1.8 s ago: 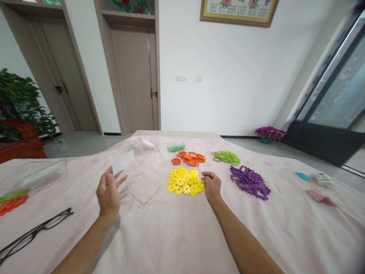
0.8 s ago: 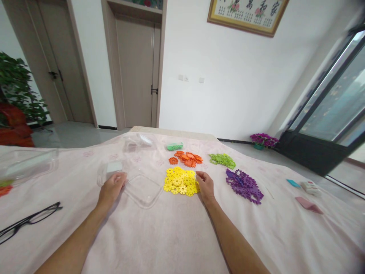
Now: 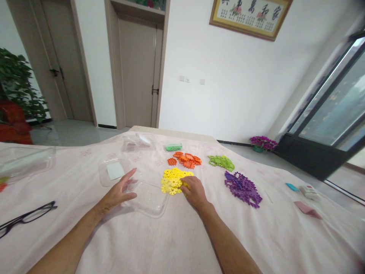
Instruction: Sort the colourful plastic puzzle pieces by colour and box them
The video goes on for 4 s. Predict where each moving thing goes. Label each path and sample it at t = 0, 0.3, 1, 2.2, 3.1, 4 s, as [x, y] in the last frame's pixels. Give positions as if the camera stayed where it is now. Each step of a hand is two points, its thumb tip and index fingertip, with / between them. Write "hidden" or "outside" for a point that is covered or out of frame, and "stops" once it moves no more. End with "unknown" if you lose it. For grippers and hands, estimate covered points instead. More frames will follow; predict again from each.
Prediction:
clear plastic box: [147, 198] [152, 202] [155, 201] [152, 196] stops
handful of yellow puzzle pieces: [184, 183] [185, 184] [157, 201] hidden hidden hidden
handful of yellow puzzle pieces: hidden hidden hidden hidden [197, 188] [190, 175]
left hand: [136, 191]/[136, 170] [137, 203]/[140, 174] [144, 203]/[144, 176] [143, 200]/[142, 173] stops
right hand: [182, 186]/[180, 180] [185, 185]/[182, 180] [178, 171]/[174, 169] [182, 175]/[182, 172] [197, 195]/[198, 182] [186, 177]/[188, 174]

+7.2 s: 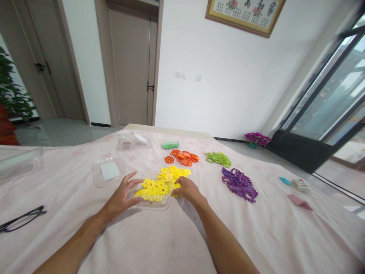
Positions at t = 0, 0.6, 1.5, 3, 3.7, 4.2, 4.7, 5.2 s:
handful of yellow puzzle pieces: hidden hidden hidden [182, 174] [179, 167] hidden hidden hidden
right hand: [173, 194]/[177, 184] [178, 174]/[182, 170] [188, 196]/[187, 188] [183, 177]/[183, 173] [179, 167]/[179, 164] [176, 174]/[180, 171] [173, 181]/[179, 174] [173, 179]/[176, 174]

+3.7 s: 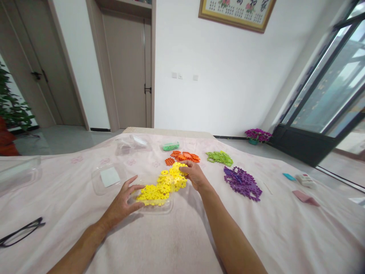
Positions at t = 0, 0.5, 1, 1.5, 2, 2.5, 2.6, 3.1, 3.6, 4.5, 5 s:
clear plastic box: [154, 199] [154, 199] [154, 199] [154, 199] [154, 199] [154, 198] [153, 198] [144, 193] stops
handful of yellow puzzle pieces: hidden hidden [177, 180] [176, 176] [178, 166] hidden hidden hidden hidden hidden hidden
left hand: [143, 201]/[144, 188] [143, 201]/[143, 189] [143, 200]/[144, 189] [143, 201]/[144, 189] [143, 201]/[144, 189] [143, 201]/[143, 188] [143, 201]/[140, 195] [133, 195]/[125, 199] [134, 196]/[129, 198] stops
right hand: [179, 170]/[179, 166] [177, 176]/[181, 173] [175, 183]/[181, 176] [174, 181]/[177, 176] [177, 167]/[180, 163] [174, 171]/[173, 169] [175, 174]/[174, 171] [167, 180]/[172, 175] [170, 179]/[171, 176] [171, 192]/[174, 182] [168, 194]/[169, 185]

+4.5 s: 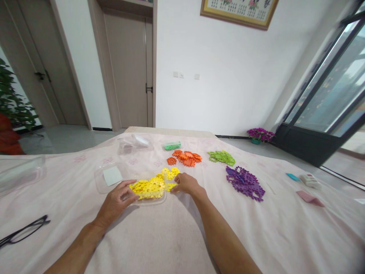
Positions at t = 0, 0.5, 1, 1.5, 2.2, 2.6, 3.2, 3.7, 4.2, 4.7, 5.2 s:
clear plastic box: [148, 192] [148, 192] [148, 191] [145, 190] [139, 186] [141, 186] [147, 191] [145, 187] stops
handful of yellow puzzle pieces: hidden hidden hidden hidden hidden hidden hidden [172, 173] [169, 173] [170, 171] [177, 164]
left hand: [138, 195]/[132, 199] [138, 195]/[132, 200] [138, 195]/[133, 199] [134, 191]/[129, 197] [129, 188]/[125, 191] [132, 189]/[128, 193] [138, 194]/[133, 197] [137, 191]/[132, 194] stops
right hand: [173, 192]/[176, 182] [170, 194]/[171, 184] [178, 179]/[178, 175] [175, 171]/[173, 168] [158, 192]/[158, 186] [172, 177]/[170, 180] [180, 173]/[178, 168] [168, 178]/[176, 165] [168, 177]/[172, 172] [173, 174]/[172, 173] [179, 166]/[178, 164]

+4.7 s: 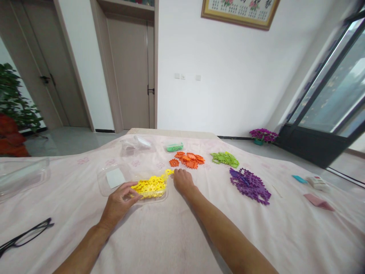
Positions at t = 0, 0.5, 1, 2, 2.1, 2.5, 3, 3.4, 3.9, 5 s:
clear plastic lid with label: [114, 178] [114, 178] [114, 178] [114, 178] [114, 178] [114, 178] [114, 178] [114, 178] [114, 178] [115, 154]
clear plastic box: [150, 190] [151, 189] [151, 189] [150, 190] [150, 189] [146, 187] [142, 185] [145, 187] [150, 190] [150, 190]
handful of yellow puzzle pieces: [173, 173] [180, 166] hidden hidden hidden hidden hidden hidden hidden hidden
yellow puzzle piece: hidden [179, 176] [179, 175] [160, 173] hidden hidden hidden hidden hidden hidden
left hand: [141, 194]/[137, 197] [140, 194]/[137, 196] [141, 194]/[137, 197] [140, 194]/[137, 196] [140, 194]/[137, 196] [135, 190]/[132, 193] [133, 188]/[130, 192] [136, 190]/[132, 192] [126, 185]/[128, 178] [101, 162]/[101, 169]
right hand: [176, 176]/[175, 175] [182, 168]/[181, 166] [176, 176]/[177, 169] [169, 168]/[165, 164] [171, 169]/[167, 164] [168, 181]/[170, 169] [165, 178]/[164, 177] [175, 170]/[171, 165] [175, 176]/[171, 171] [174, 186]/[170, 185]

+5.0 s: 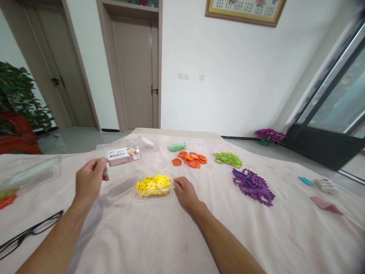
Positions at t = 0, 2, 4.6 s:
clear plastic lid with label: [120, 152] [153, 182] [154, 182]
left hand: [108, 160]/[108, 167] [140, 178]/[140, 181] [139, 183]/[142, 184]

